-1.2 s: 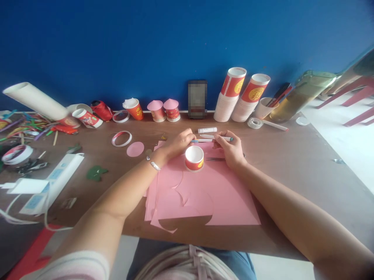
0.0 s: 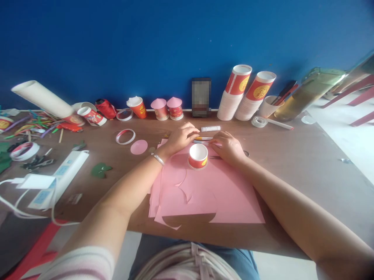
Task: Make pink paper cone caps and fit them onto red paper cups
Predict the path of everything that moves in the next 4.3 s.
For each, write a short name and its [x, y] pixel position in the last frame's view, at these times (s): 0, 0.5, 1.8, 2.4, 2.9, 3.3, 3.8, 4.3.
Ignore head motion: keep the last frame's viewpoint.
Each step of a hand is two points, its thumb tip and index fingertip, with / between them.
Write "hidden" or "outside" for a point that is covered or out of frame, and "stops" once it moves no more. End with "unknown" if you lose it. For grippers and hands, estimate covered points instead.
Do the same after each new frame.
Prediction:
red paper cup with gold emblem: [199, 156] [199, 156] [199, 156] [199, 156] [198, 157] [186, 147] [188, 149] [188, 151]
white pen-like tool with orange end: [206, 138] [207, 132] [212, 134] [212, 133] [217, 130] [223, 136] [215, 151] [220, 163]
left hand: [198, 136]/[200, 134] [197, 133]/[197, 133] [186, 111]/[201, 100] [189, 120]/[194, 111] [202, 168]/[201, 143] [180, 142]/[188, 139] [182, 141]/[192, 141] [184, 145]/[190, 144]
right hand: [211, 144]/[208, 144] [215, 137]/[212, 127] [217, 137]/[212, 135] [218, 138]/[213, 134] [219, 139]/[214, 135] [219, 137]/[216, 133] [213, 151]/[210, 150] [209, 162]/[211, 161]

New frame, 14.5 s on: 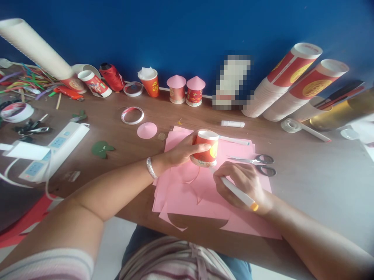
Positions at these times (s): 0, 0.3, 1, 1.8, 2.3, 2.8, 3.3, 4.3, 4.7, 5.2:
white pen-like tool with orange end: [236, 191] [239, 195] [234, 193] [236, 198] [238, 194] [235, 190] [234, 189] [236, 191] [235, 191] [232, 190]
right hand: [220, 174]/[219, 181] [220, 176]/[218, 184] [218, 174]/[214, 180] [219, 180]/[215, 188] [220, 175]/[216, 180] stops

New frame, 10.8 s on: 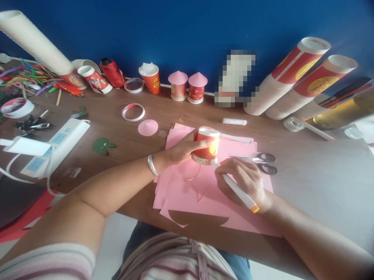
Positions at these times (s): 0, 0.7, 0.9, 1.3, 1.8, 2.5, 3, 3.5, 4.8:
white pen-like tool with orange end: [236, 188] [237, 195] [236, 194] [232, 197] [237, 192] [235, 191] [239, 193] [237, 192] [235, 191]
left hand: [216, 140]/[217, 139] [213, 141]/[215, 137] [210, 138]/[214, 129] [214, 144]/[216, 132] [214, 143]/[215, 136] stops
right hand: [221, 170]/[218, 178] [221, 174]/[217, 185] [220, 175]/[217, 185] [217, 178]/[213, 190] [221, 173]/[218, 181] [220, 172]/[218, 180] [221, 173]/[219, 181] [220, 173]/[217, 181] [219, 172]/[215, 179]

